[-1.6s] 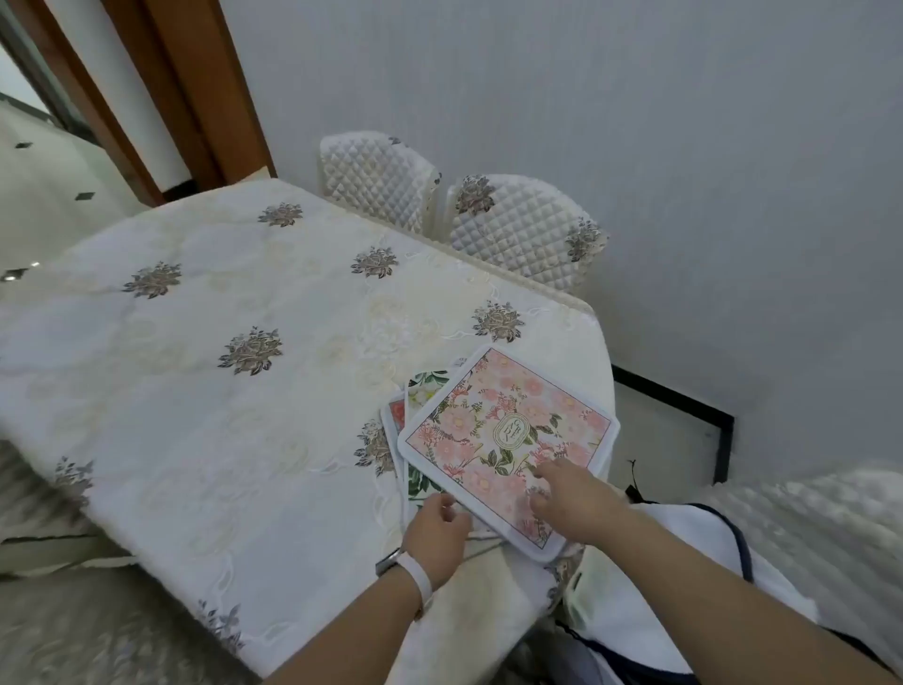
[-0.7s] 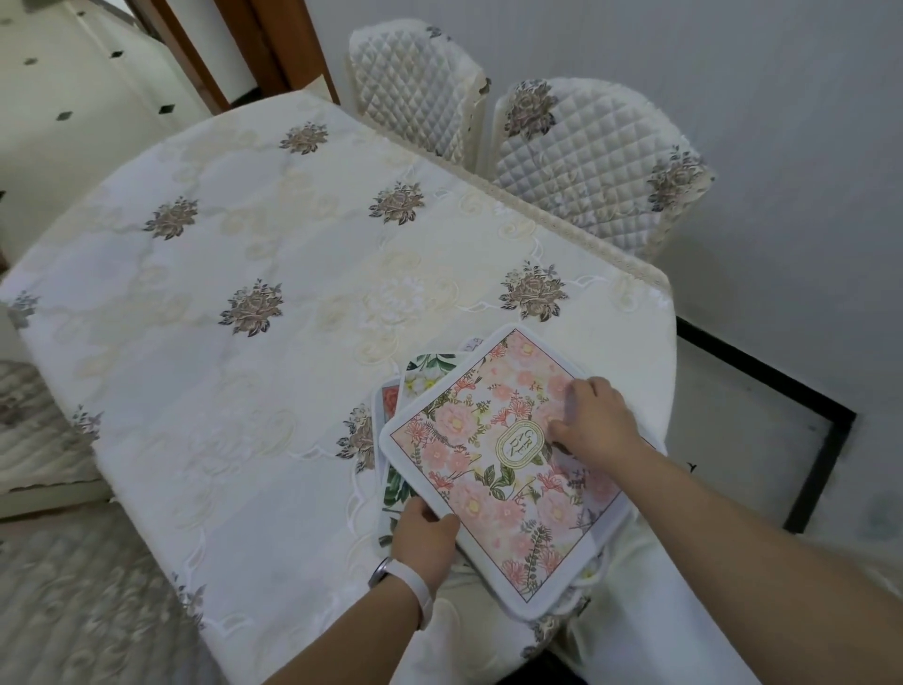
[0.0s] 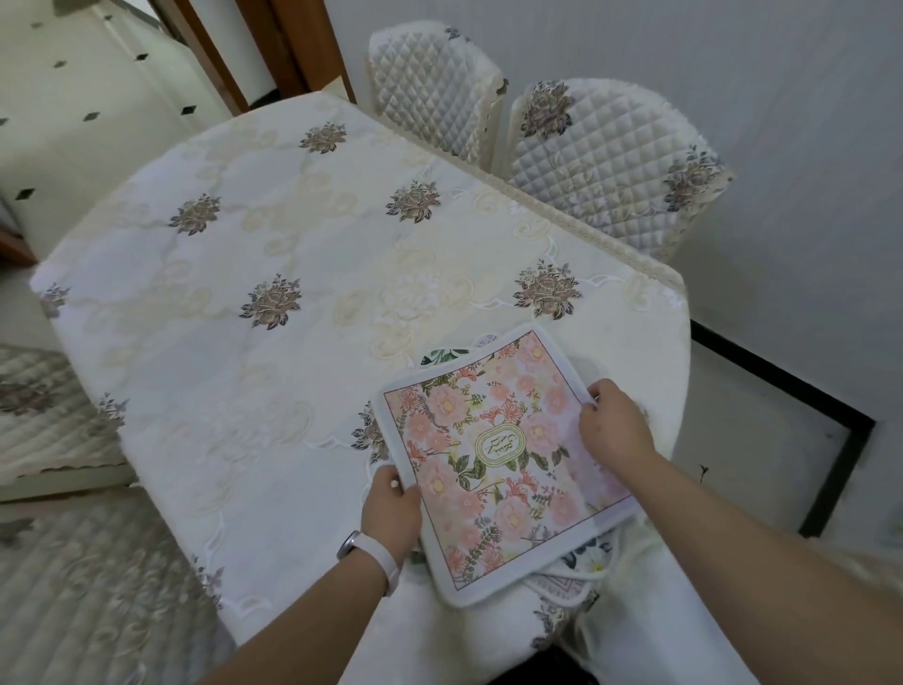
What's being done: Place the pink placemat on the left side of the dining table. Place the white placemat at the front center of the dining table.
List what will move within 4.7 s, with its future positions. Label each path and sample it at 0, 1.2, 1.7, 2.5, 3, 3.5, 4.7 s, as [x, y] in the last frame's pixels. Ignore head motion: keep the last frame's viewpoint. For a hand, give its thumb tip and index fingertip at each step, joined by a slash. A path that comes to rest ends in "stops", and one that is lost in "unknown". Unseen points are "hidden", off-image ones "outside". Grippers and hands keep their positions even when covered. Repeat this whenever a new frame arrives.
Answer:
pink floral placemat: [504, 456] [242, 525] [262, 494] [276, 466] [287, 468] [292, 464] [270, 439]
white "Beautiful" floral placemat: [444, 357] [444, 357] [444, 357] [444, 357] [444, 357] [444, 357] [509, 450]
left hand: [416, 485]/[416, 479] [107, 590]/[98, 588] [149, 563]/[144, 561] [166, 534]/[169, 523] [178, 535]/[183, 549] [189, 537]/[182, 559] [400, 448]/[396, 434]
right hand: [594, 403]/[590, 396] [296, 470]/[307, 451] [313, 425]/[315, 417] [327, 397]/[333, 388] [343, 400]/[348, 393] [349, 393]/[353, 386] [561, 470]/[577, 447]

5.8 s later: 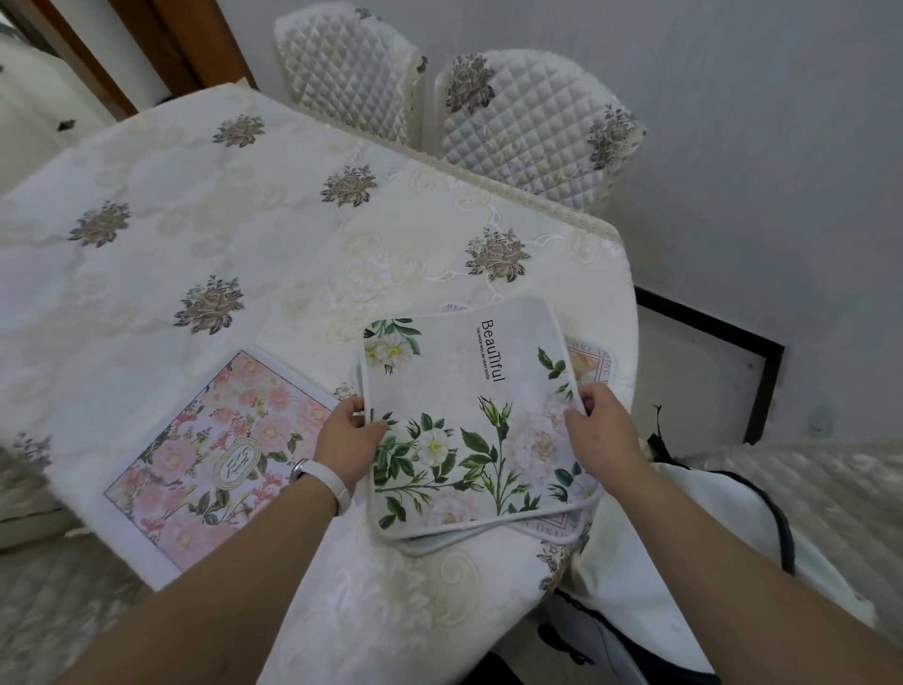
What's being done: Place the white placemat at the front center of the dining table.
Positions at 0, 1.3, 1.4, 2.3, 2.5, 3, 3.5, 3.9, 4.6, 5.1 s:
white "Beautiful" floral placemat: [477, 419] outside outside outside outside outside outside outside outside [53, 331]
left hand: [381, 425]/[379, 410] outside unknown
right hand: [572, 407]/[568, 398] outside outside outside outside outside outside outside outside [70, 365]/[77, 363]

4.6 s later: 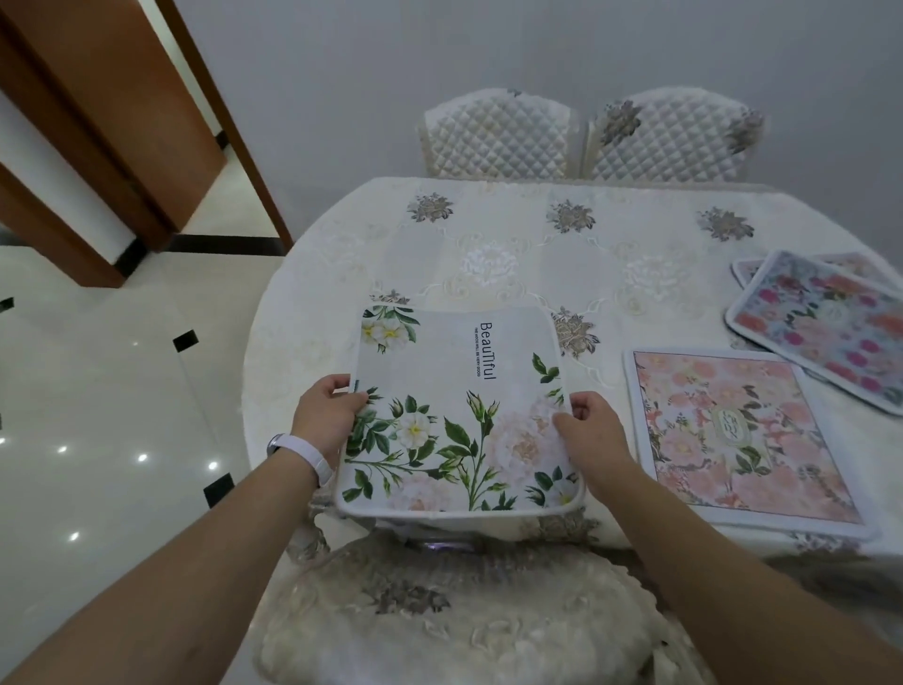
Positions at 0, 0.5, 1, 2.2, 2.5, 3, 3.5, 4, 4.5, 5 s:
white "Beautiful" floral placemat: [459, 411] [475, 408] [476, 413] [475, 420] [472, 417] [470, 414] [466, 409] [463, 409] stops
left hand: [364, 395]/[364, 383] [398, 387]/[398, 377] [398, 379]/[392, 367] [458, 338]/[459, 323] [422, 350]/[424, 341] [386, 398]/[376, 396] [381, 411]/[372, 414] [390, 424]/[380, 404] [390, 477]/[385, 437] [393, 474]/[387, 437]
right hand: [560, 412]/[559, 406] [556, 408]/[558, 403] [553, 421]/[567, 411] [483, 469]/[489, 473] [509, 453]/[510, 452] [521, 417]/[546, 398] [521, 405]/[539, 384] [513, 431]/[527, 406] [508, 492]/[525, 454] [510, 494]/[527, 457]

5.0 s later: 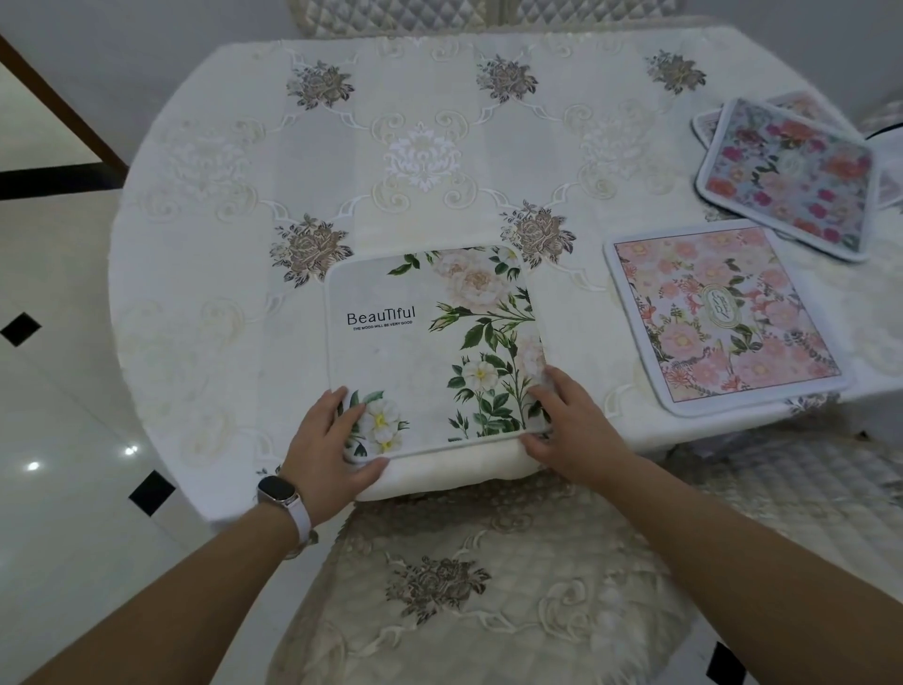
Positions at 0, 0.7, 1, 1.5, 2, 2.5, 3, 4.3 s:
left hand: [386, 461]/[359, 413] [377, 463]/[360, 413] [378, 465]/[367, 424] [381, 460]/[375, 439] [395, 474]/[395, 420] [627, 523]/[605, 427] outside outside
right hand: [524, 440]/[531, 393] [524, 437]/[524, 396] [525, 434]/[523, 392] [524, 433]/[524, 391] [541, 448]/[555, 412] [786, 559]/[788, 505] outside outside

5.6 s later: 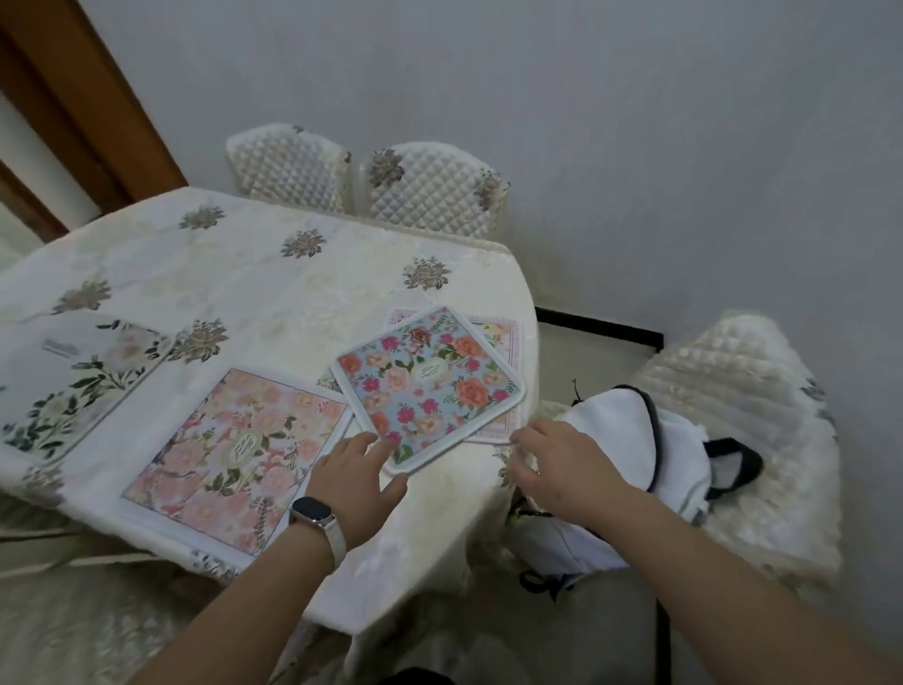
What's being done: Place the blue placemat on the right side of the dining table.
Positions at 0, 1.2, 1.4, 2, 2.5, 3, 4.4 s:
blue floral placemat: [427, 381] [431, 378] [432, 381] [429, 383] [442, 383] [432, 390] [353, 413]
left hand: [405, 470]/[395, 440] [394, 434]/[371, 428] [395, 437]/[370, 430] [387, 443]/[376, 432] [402, 435]/[392, 433] [398, 437]/[382, 429] [280, 474]/[268, 455]
right hand: [513, 454]/[512, 444] [463, 354]/[465, 347] [461, 347]/[466, 339] [482, 351]/[485, 349] [507, 382]/[510, 380] [505, 384]/[514, 382] [405, 358]/[399, 348]

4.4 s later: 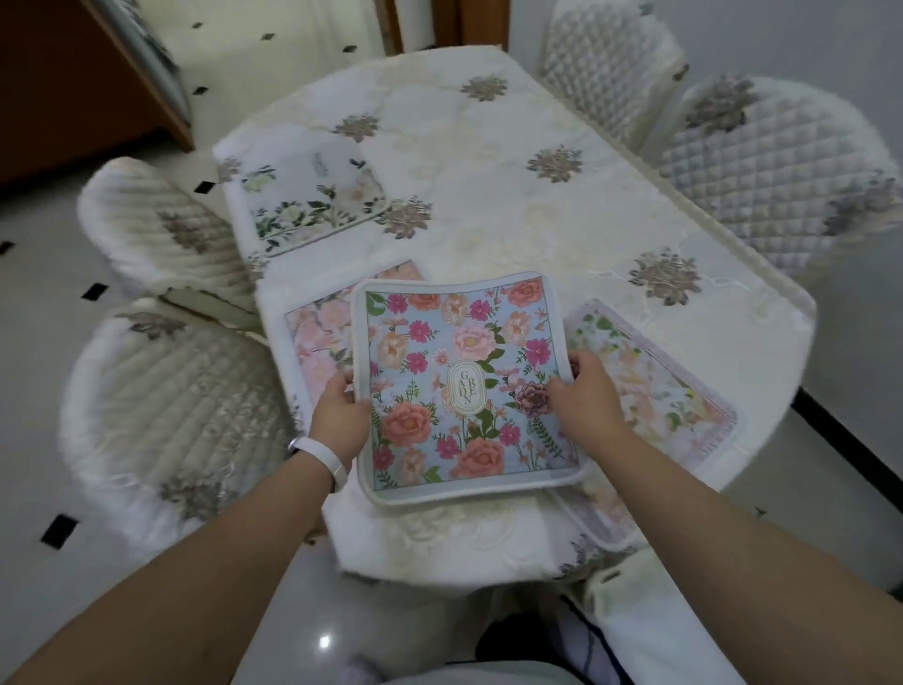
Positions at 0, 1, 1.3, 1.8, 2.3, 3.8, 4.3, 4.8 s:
blue floral placemat: [467, 387] outside outside outside outside [25, 77] [107, 32] [172, 3]
left hand: [366, 401]/[369, 376] outside outside outside outside outside [86, 12]/[96, 17] outside
right hand: [553, 376]/[556, 361] outside outside outside outside [57, 76]/[71, 74] [125, 34]/[135, 35] [183, 9]/[189, 8]

